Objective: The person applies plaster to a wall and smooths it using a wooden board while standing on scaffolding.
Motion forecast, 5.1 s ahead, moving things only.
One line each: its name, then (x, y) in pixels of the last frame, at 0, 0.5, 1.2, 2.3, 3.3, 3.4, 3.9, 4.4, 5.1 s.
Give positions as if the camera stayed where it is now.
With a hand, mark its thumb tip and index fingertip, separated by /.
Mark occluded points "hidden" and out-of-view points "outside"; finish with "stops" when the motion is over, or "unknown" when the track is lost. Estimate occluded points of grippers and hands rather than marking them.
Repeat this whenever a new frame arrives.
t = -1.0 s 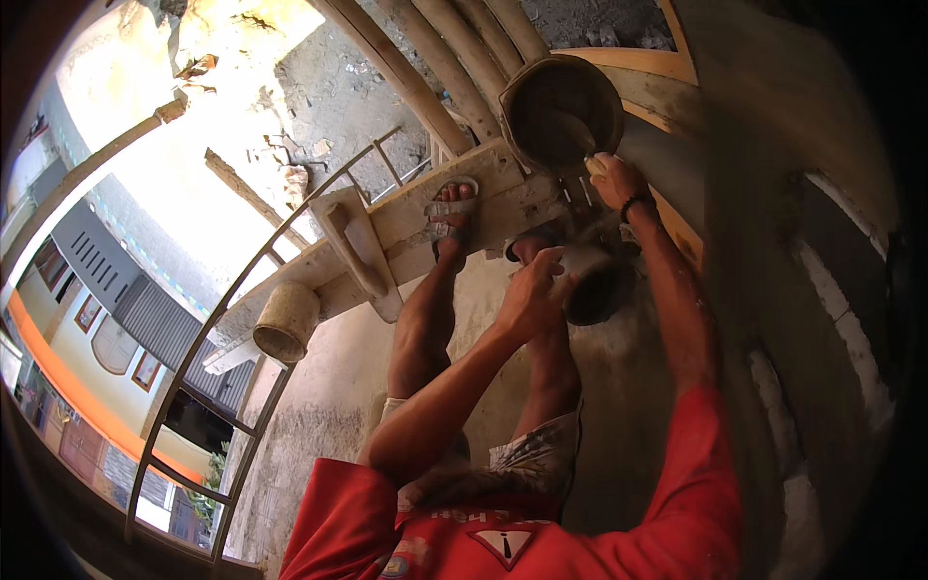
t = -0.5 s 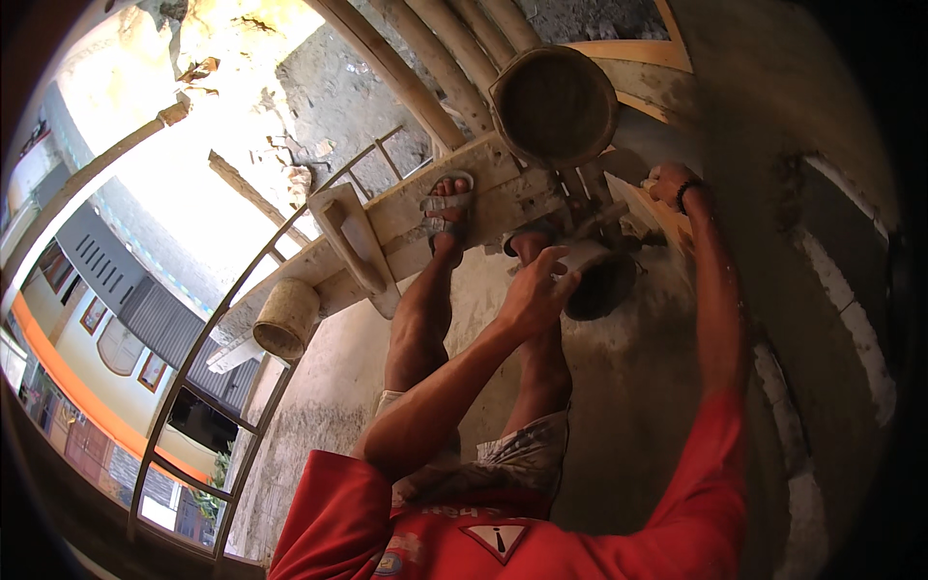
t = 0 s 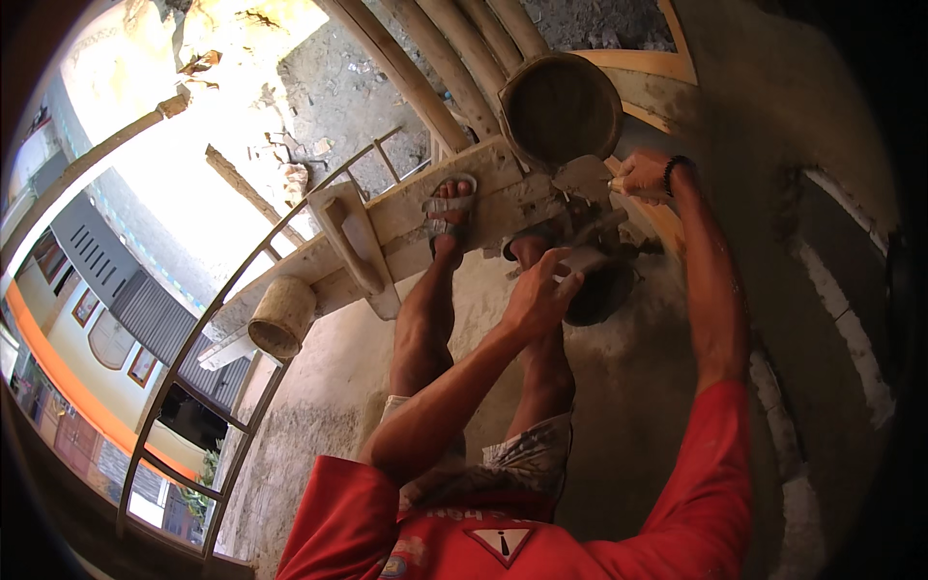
metal trowel with wooden handle: (587, 178) (602, 103) (563, 109) (559, 113) (559, 134) (553, 133) (565, 107) (558, 107) (573, 111)
cream cement-stained plastic pail: (283, 318) (283, 318) (283, 318) (283, 318) (283, 318) (283, 318) (283, 318) (273, 330) (296, 293)
left hand: (577, 277)/(564, 254) (567, 273)/(554, 251) (574, 273)/(560, 247) (549, 257)/(532, 232) (454, 256)/(442, 224) (352, 262)/(340, 242) (306, 342)/(286, 371) (287, 336)/(285, 345) (310, 352)/(299, 357)
right hand: (631, 190)/(630, 189) (631, 123)/(629, 110) (571, 133)/(572, 130) (584, 143)/(584, 139) (586, 152)/(588, 147) (593, 143)/(591, 132) (601, 136)/(585, 118) (587, 136)/(584, 112) (578, 142)/(583, 137)

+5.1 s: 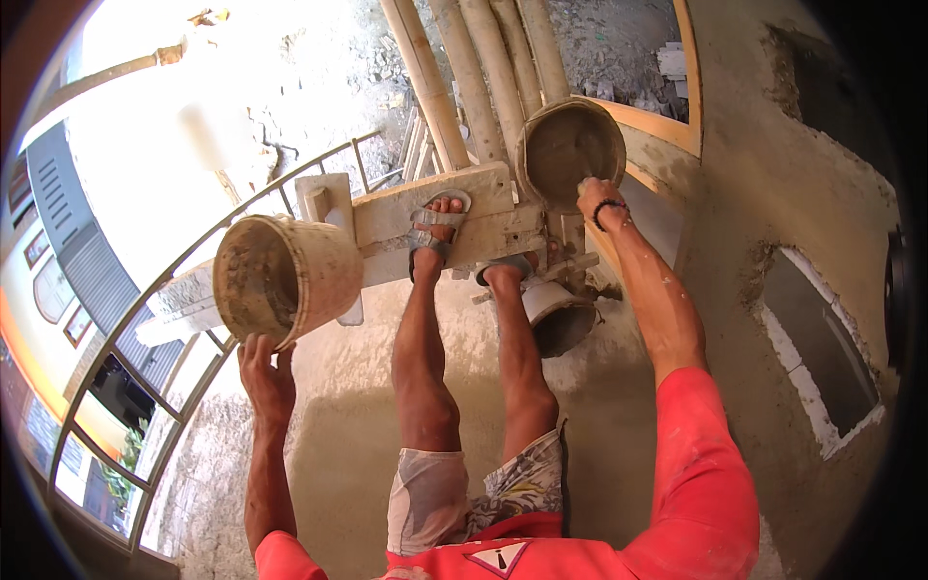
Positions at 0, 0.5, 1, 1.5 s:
metal trowel with wooden handle: (589, 158) (611, 249) (586, 289) (591, 280)
cream cement-stained plastic pail: (286, 278) (536, 237) (540, 231) (533, 224)
left hand: (287, 347)/(275, 350) (509, 285)/(504, 269) (521, 260)/(518, 256) (521, 251)/(518, 242)
right hand: (587, 188)/(591, 185) (618, 298)/(624, 277) (585, 336)/(591, 316) (587, 328)/(595, 306)

